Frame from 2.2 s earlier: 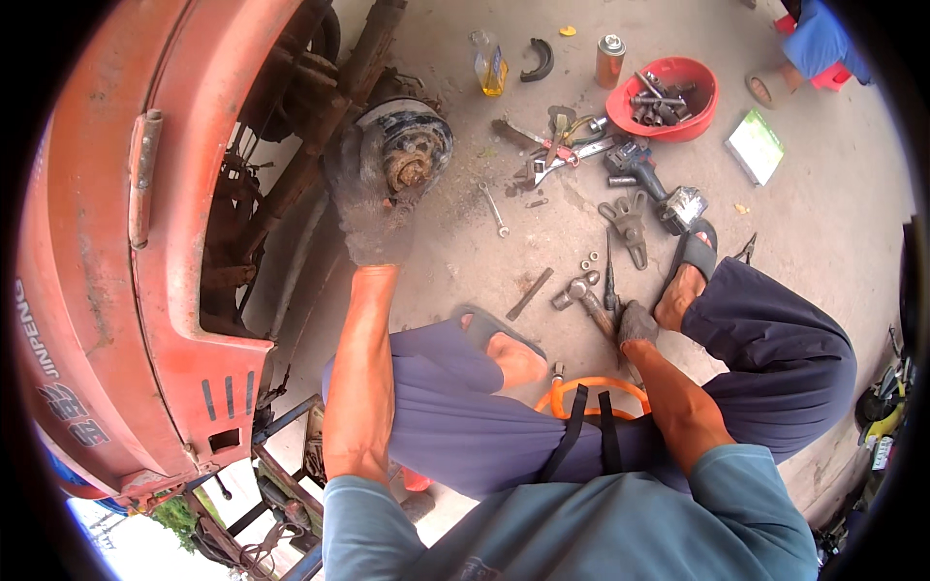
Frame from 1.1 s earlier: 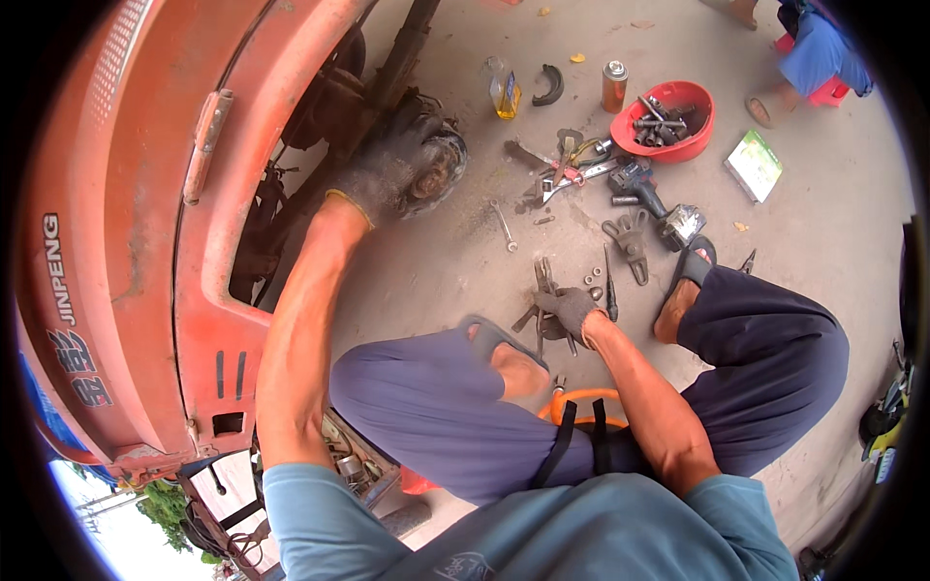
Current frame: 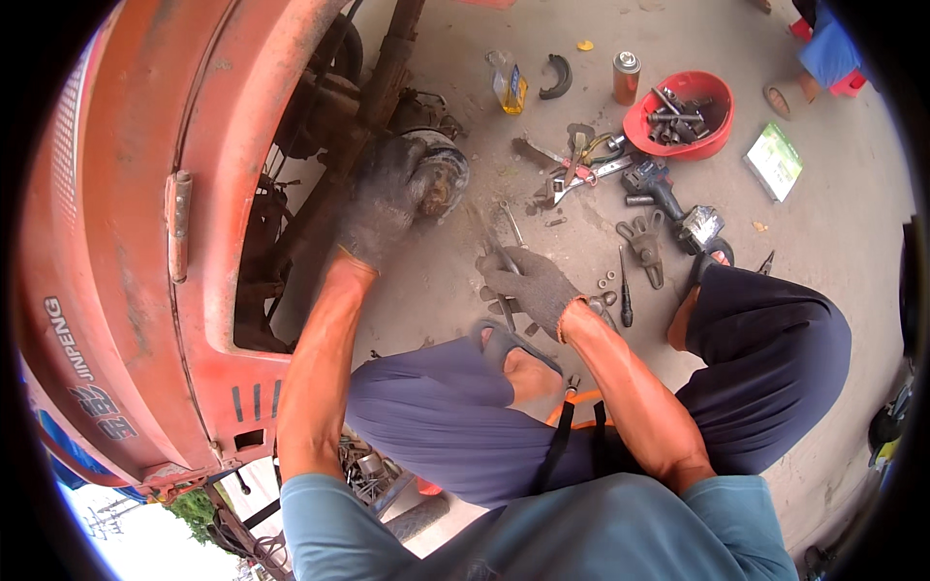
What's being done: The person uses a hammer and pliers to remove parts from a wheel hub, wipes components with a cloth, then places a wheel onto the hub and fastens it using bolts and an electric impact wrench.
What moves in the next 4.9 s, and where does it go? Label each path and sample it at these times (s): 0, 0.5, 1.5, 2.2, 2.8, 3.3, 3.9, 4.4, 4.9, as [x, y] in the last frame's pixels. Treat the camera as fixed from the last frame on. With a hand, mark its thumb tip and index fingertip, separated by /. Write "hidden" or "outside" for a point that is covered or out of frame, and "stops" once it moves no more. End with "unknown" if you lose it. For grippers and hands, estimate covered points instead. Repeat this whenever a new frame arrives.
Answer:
dark long-nose pliers: [496, 257] [471, 245] [487, 211] [480, 224] [472, 229] [472, 235] [477, 232] [750, 128] hidden
left hand: [422, 198]/[424, 169] [429, 218]/[418, 173] [432, 209]/[422, 169] [431, 208]/[417, 162] [429, 211]/[420, 164] [430, 214]/[416, 166] [426, 211]/[413, 165] [425, 209]/[410, 162] [420, 186]/[411, 148]
right hand: [484, 281]/[482, 275] [462, 274]/[467, 272] [494, 250]/[511, 239] [462, 257]/[475, 259] [454, 266]/[467, 243] [464, 268]/[482, 253] [460, 262]/[474, 245] [705, 132]/[708, 135] unknown

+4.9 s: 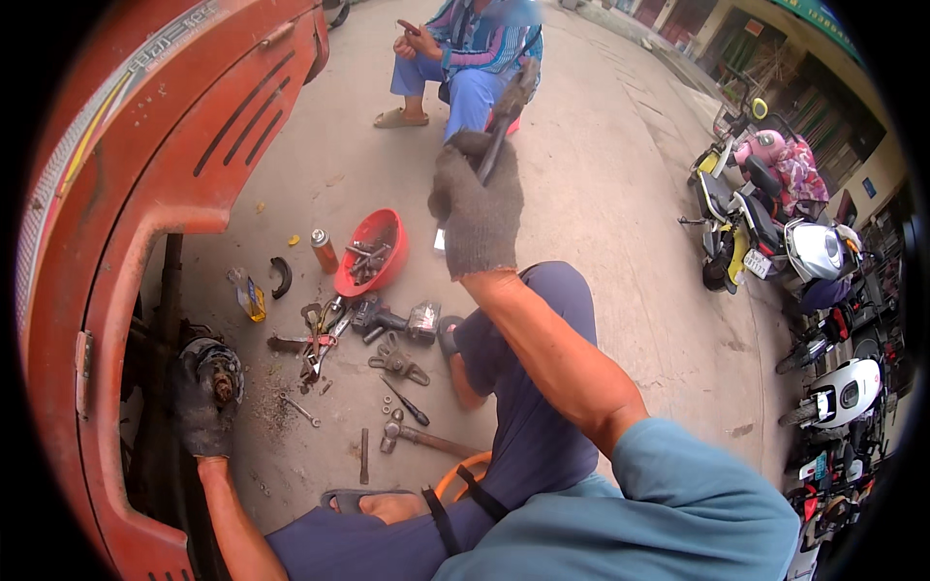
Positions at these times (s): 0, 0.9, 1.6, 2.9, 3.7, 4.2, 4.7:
dark long-nose pliers: [503, 119] [415, 405] stops
left hand: [219, 379]/[204, 349] [233, 392]/[215, 355] [216, 377]/[211, 353] [195, 385]/[238, 407] [201, 383]/[238, 429] [207, 375]/[232, 416] [218, 382]/[246, 426]
right hand: [452, 158]/[457, 153] [378, 370]/[371, 341] [376, 420]/[372, 411] [378, 429]/[374, 428] [397, 443]/[366, 439] [404, 431]/[388, 426] [400, 428]/[392, 420]

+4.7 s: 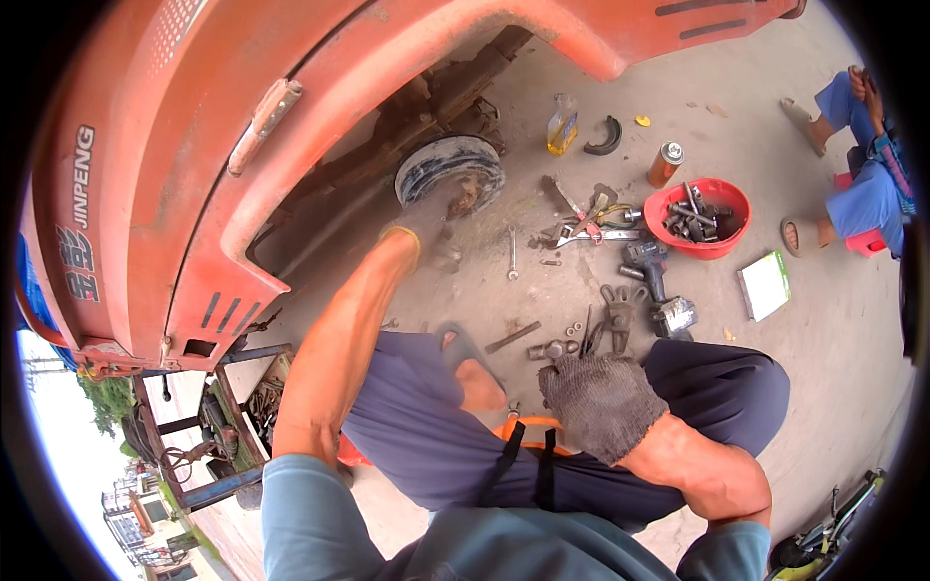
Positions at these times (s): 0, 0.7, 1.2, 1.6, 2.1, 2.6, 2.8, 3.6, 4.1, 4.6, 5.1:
wheel with tire and rusty white rim: hidden [268, 508] [268, 508] [268, 508] [268, 508] [266, 512] [277, 508] [303, 533] [303, 527] [293, 518] [302, 478]
red plastic bag with boxes: [352, 452] [352, 452] [352, 452] [352, 452] [404, 460] [429, 511] stops
left hand: [459, 180]/[448, 228] [476, 175]/[496, 191] [293, 407]/[279, 389] [365, 435]/[337, 428] [427, 483]/[428, 481] [258, 493]/[253, 491] [236, 486]/[234, 482] [286, 536]/[284, 533] [302, 499]/[302, 506] [288, 498]/[277, 497] [268, 444]/[260, 445]
right hand: [559, 408]/[563, 393] [570, 311]/[575, 289] [582, 289]/[584, 268] [631, 282]/[637, 264] [647, 319]/[651, 298] [646, 263]/[651, 251] [650, 268]/[654, 247] [536, 325]/[541, 290] [517, 332]/[529, 307] [515, 330]/[523, 309] [551, 317]/[553, 288]

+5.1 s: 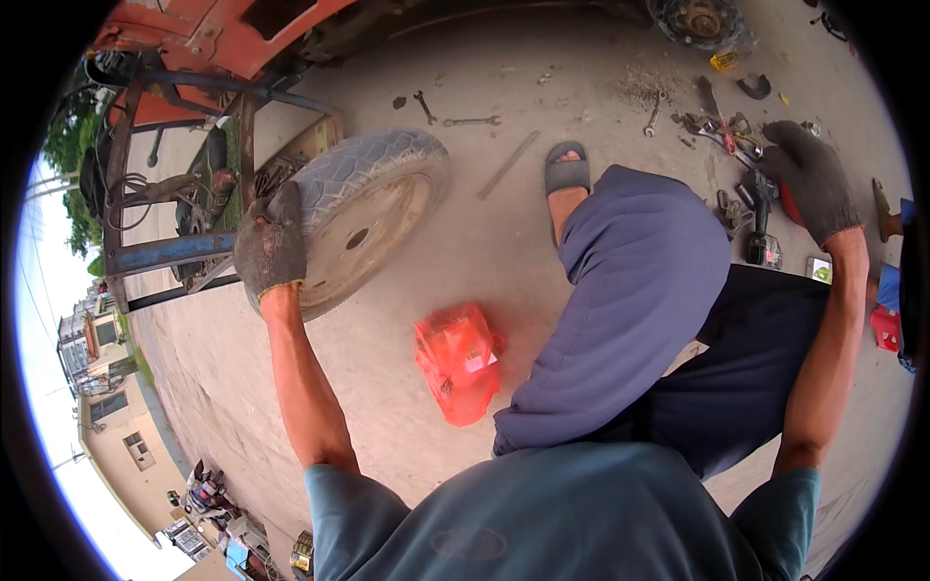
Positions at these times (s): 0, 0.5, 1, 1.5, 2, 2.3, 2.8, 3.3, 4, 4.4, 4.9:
wheel with tire and rusty white rim: [353, 225] [396, 179] [464, 106] [523, 81] [615, 72] [633, 69] [669, 79] [652, 84] [592, 138] [631, 88] [681, 46]
left hand: [292, 184]/[269, 194] [321, 160]/[301, 159] [387, 52]/[355, 36] [490, 10]/outside [615, 28]/outside [640, 44]/outside [628, 8]/outside [468, 56]/[499, 58] [442, 115]/[459, 112] [483, 71]/[496, 63] [525, 7]/[536, 2]
right hand: [777, 152]/[774, 134] [808, 191]/[806, 174] [804, 186]/[802, 171] [867, 169]/[869, 158] [873, 154]/[872, 151] [838, 126]/[832, 118] [742, 66]/[751, 64] [771, 82]/[764, 91] [732, 111]/[709, 113] [718, 132]/[725, 113] [805, 99]/[782, 79]

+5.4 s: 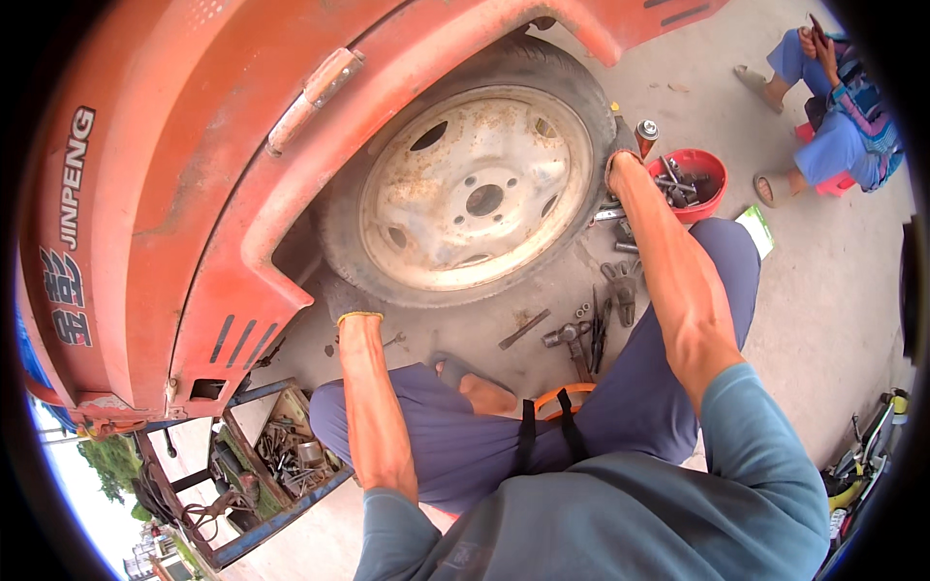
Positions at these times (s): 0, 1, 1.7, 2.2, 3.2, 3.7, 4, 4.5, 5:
wheel with tire and rusty white rim: [474, 186] [471, 187] [462, 185] [461, 177] [440, 177] stops
left hand: [336, 244]/[346, 223] [316, 228]/[295, 211] [327, 210]/[303, 196] [309, 229]/[300, 210] [336, 260]/[334, 259] [425, 300]/[413, 282] [435, 277]/[427, 261] [515, 316]/[508, 298] [505, 315]/[491, 314]
right hand: [610, 118]/[586, 124] [594, 180]/[581, 188] [585, 186]/[573, 190] [597, 145]/[583, 148] [617, 149]/[614, 158] [688, 232]/[677, 209] [716, 322]/[719, 288] [694, 308]/[696, 272] [665, 355]/[667, 318]

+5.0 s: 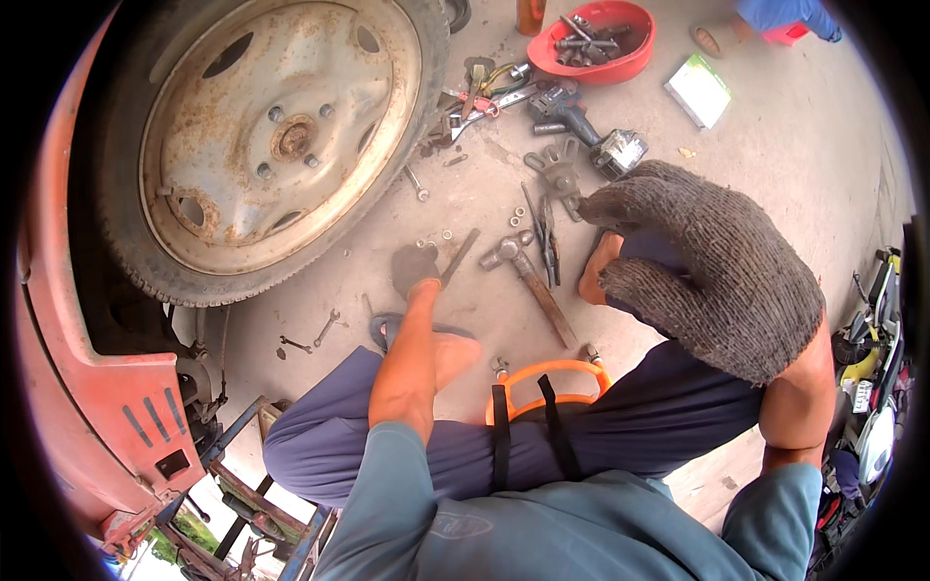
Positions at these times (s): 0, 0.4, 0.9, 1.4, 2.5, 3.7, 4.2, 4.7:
left hand: [434, 249]/[420, 254] [442, 260]/[429, 254] [437, 252]/[437, 242] [431, 257]/[424, 251] [438, 271]/[446, 232] [462, 360]/[471, 339] [471, 317]/[479, 284] [460, 174]/[449, 159]
right hand: [627, 280]/[614, 217] [634, 315]/[629, 267] [623, 347]/[608, 305] [581, 337]/[588, 310] [468, 310]/[460, 289] [539, 389]/[496, 352] [539, 375]/[517, 357] [557, 388]/[528, 365]

